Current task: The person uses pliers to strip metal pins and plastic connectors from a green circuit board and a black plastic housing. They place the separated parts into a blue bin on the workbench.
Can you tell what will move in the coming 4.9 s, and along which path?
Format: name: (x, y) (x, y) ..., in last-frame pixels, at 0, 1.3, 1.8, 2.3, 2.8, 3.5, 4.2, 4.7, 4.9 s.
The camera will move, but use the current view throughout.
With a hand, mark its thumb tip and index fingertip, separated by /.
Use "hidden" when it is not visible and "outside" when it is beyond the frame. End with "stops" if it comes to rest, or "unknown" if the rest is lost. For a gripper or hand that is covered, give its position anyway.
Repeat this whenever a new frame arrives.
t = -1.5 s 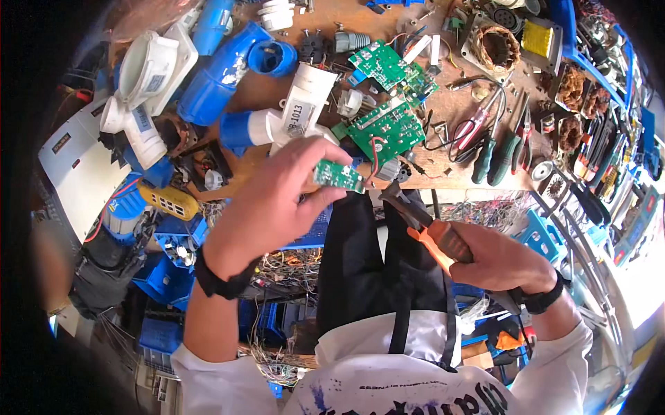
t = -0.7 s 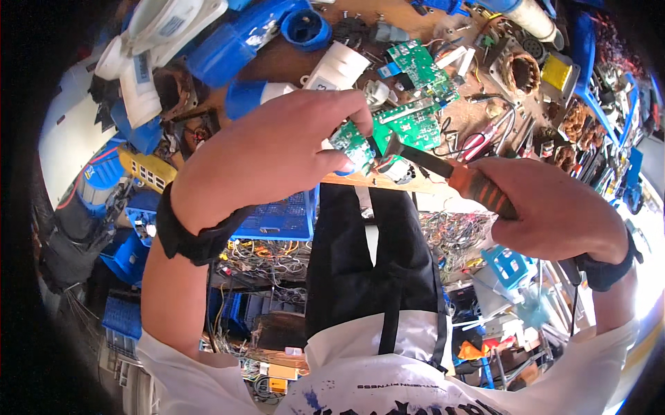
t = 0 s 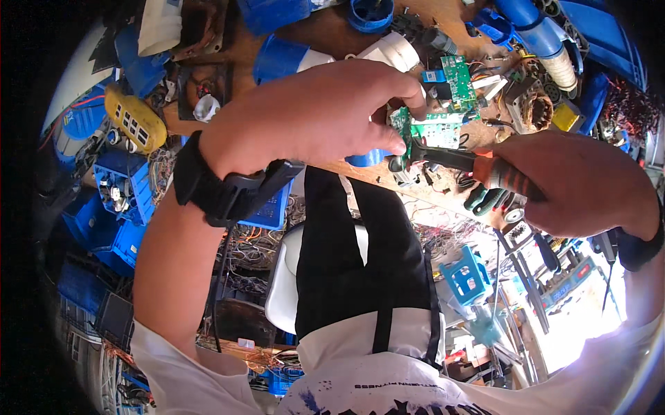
orange-handled cutting pliers: (484, 168) (478, 229) (442, 233) (431, 242) (431, 242) (429, 236) (436, 230) (441, 232) (443, 235)
small narrow green circuit board: (401, 133) (388, 168) (387, 177) (388, 181) (391, 183) (397, 185) (411, 185) (406, 191) (404, 191)
short red and white wire: hidden (424, 160) (414, 156) (410, 159) (411, 160) (419, 160) (428, 158) (432, 163) (429, 158)
left hand: (392, 145)/(411, 111) (391, 184)/(392, 163) (379, 163)/(382, 168) (385, 174)/(385, 172) (383, 182)/(391, 174) (388, 186)/(399, 171) (398, 195)/(426, 174) (388, 198)/(434, 188) (384, 197)/(430, 185)
right hand: (539, 207)/(509, 172) (494, 275)/(494, 261) (450, 279)/(443, 245) (440, 289)/(429, 256) (438, 291)/(431, 252) (432, 280)/(432, 226) (438, 274)/(443, 228) (445, 275)/(444, 234) (448, 279)/(448, 234)

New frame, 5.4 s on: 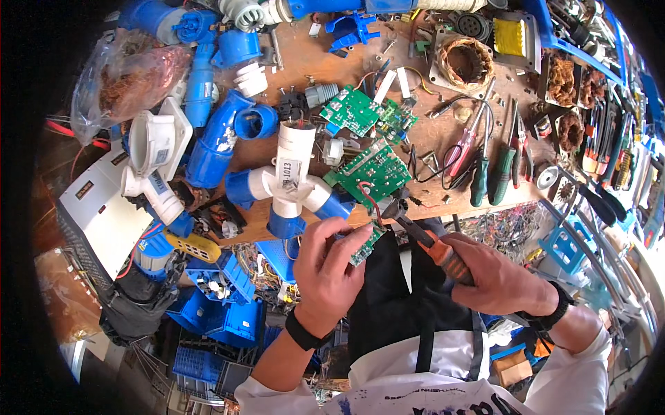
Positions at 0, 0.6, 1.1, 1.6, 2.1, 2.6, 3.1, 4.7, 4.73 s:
orange-handled cutting pliers: (433, 246) (429, 246) (429, 247) (427, 244) (440, 221) (440, 214) (437, 210) (476, 262) (480, 265)
small narrow green circuit board: (364, 245) (347, 222) (351, 231) (341, 223) (344, 218) (346, 216) (346, 211) (308, 268) (309, 272)
left hand: (353, 249)/(369, 225) (357, 229)/(354, 221) (345, 214)/(361, 234) (340, 207)/(359, 214) (343, 206)/(358, 217) (346, 205)/(361, 212) (347, 202)/(361, 208) (291, 279)/(301, 254) (297, 285)/(304, 263)
right hand: (454, 290)/(443, 248) (454, 292)/(437, 252) (452, 291)/(439, 248) (457, 291)/(448, 277) (473, 265)/(463, 232) (485, 255)/(459, 211) (485, 247)/(457, 204) (472, 301)/(462, 265) (474, 303)/(464, 266)

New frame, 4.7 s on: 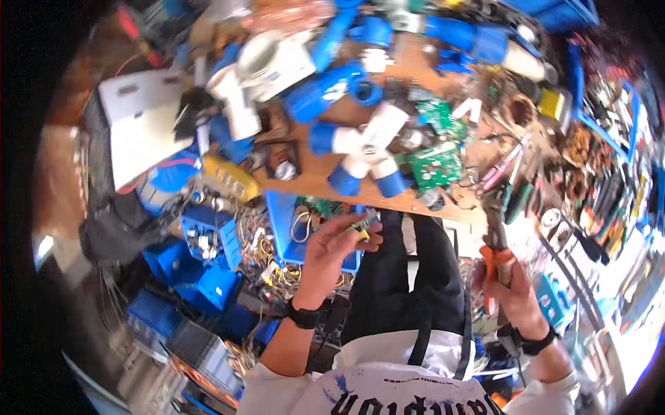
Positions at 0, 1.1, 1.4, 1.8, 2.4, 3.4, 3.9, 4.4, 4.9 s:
orange-handled cutting pliers: (497, 254) (488, 278) (479, 282) (473, 276) (474, 271) (477, 242) (466, 242) (476, 236) (498, 246)
large green circuit board with capacitors: (435, 167) (435, 167) (435, 167) (427, 165) (422, 163) (435, 167) stops
short red and white wire: hidden (427, 175) (427, 172) (416, 170) (414, 169) (434, 173) stops
left hand: (349, 230)/(360, 215) (395, 212)/(391, 196) (422, 171)/(424, 166) (406, 174)/(405, 169) (396, 170)/(389, 171) (447, 260)/(442, 270) (422, 254)/(415, 253) (437, 259)/(436, 257) (423, 216)/(416, 201)
right hand: (487, 286)/(485, 254) (479, 304)/(476, 275) (470, 307)/(470, 277) (466, 303)/(464, 274) (465, 290)/(464, 288) (466, 254)/(460, 249) (472, 267)/(462, 242) (475, 287)/(460, 238) (485, 290)/(479, 236)

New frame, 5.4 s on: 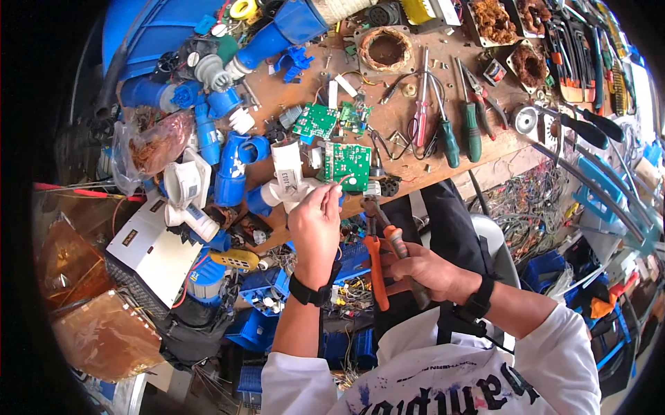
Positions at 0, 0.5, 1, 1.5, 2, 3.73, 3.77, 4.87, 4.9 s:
orange-handled cutting pliers: (383, 240) (377, 228) (374, 225) (373, 220) (375, 218) (386, 225) (386, 225) (375, 205) (376, 205)
large green circuit board with capacitors: (348, 166) (354, 168) (352, 169) (349, 167) (348, 168) (340, 176) stops
short red and white wire: (344, 179) (352, 182) (350, 186) (348, 184) (347, 185) (331, 194) (331, 194) (324, 196) (324, 196)
left hand: (337, 189)/(334, 187) (347, 201)/(344, 192) (355, 212)/(351, 198) (355, 216)/(354, 199) (354, 214)/(355, 199) (317, 211)/(331, 201) (315, 210)/(331, 200) (346, 251)/(353, 248) (348, 251)/(355, 249)
right hand: (391, 272)/(375, 256) (382, 262)/(371, 253) (380, 257)/(372, 250) (376, 244)/(373, 244) (372, 241)/(370, 245) (390, 253)/(388, 254) (390, 254)/(388, 255) (387, 239)/(381, 229) (390, 241)/(382, 228)

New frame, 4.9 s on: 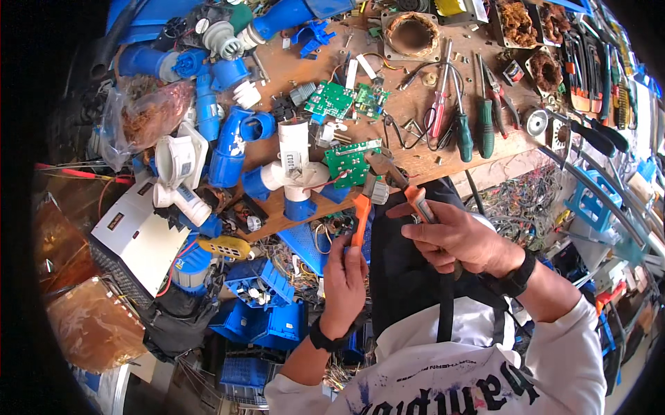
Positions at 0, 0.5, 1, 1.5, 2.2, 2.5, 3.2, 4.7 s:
orange-handled cutting pliers: (389, 193) (407, 208) (410, 210) (378, 221) (369, 208) (396, 213) (522, 258) (578, 320)
large green circuit board with capacitors: (351, 163) (351, 163) (351, 163) (351, 163) (352, 157) (353, 159) (353, 159) (355, 136)
short red and white wire: (335, 179) (335, 179) (335, 179) (338, 179) (349, 173) (290, 226) hidden hidden
left hand: (354, 242)/(360, 240) (387, 256)/(393, 245) (331, 194)/(317, 182) (327, 192)/(321, 191) (346, 191)/(341, 201) (302, 236)/(302, 238) (480, 260)/(478, 234) (371, 150)/(350, 119)
right hand: (406, 231)/(394, 218) (406, 266)/(380, 237) (419, 260)/(393, 209) (391, 258)/(372, 243) (373, 237)/(366, 236) (412, 254)/(386, 234) (526, 313)/(505, 264) (561, 360)/(556, 320)

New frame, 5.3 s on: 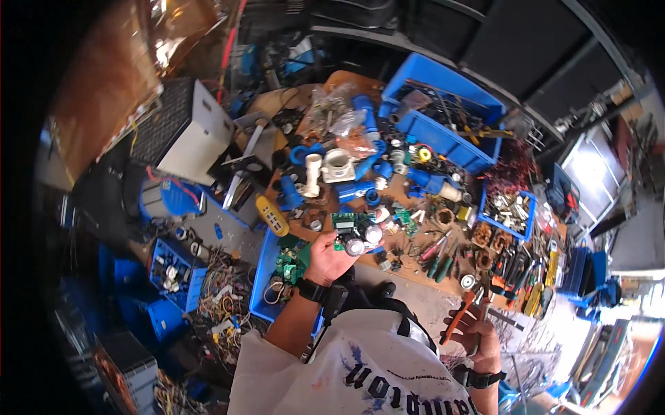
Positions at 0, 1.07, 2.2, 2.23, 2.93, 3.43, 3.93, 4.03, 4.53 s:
orange-handled cutting pliers: (474, 305) (452, 278) (451, 299) (453, 297) (443, 316) (440, 312) (443, 303) (442, 300) (431, 295)
large green circuit board with capacitors: (356, 232) (293, 295) (290, 288) (290, 288) hidden hidden hidden hidden hidden
green circuit board with blue connector and white ribbon cables: (402, 216) (402, 216) (402, 216) (402, 216) (402, 216) (402, 215) (396, 222) (400, 231) (405, 249)
left hand: (336, 231)/(366, 211) (284, 295)/(291, 296) (295, 292)/(300, 297) (296, 292)/(300, 296) (380, 236)/(383, 226) (398, 223)/(402, 206) (397, 221)/(395, 213) (398, 223)/(400, 224) (391, 230)/(409, 249)
right hand: (472, 329)/(465, 302) (460, 306)/(449, 285) (454, 321)/(447, 301) (453, 321)/(446, 300) (440, 333)/(434, 317) (439, 328)/(433, 314) (443, 320)/(437, 305) (442, 318)/(436, 302) (430, 313)/(427, 296)

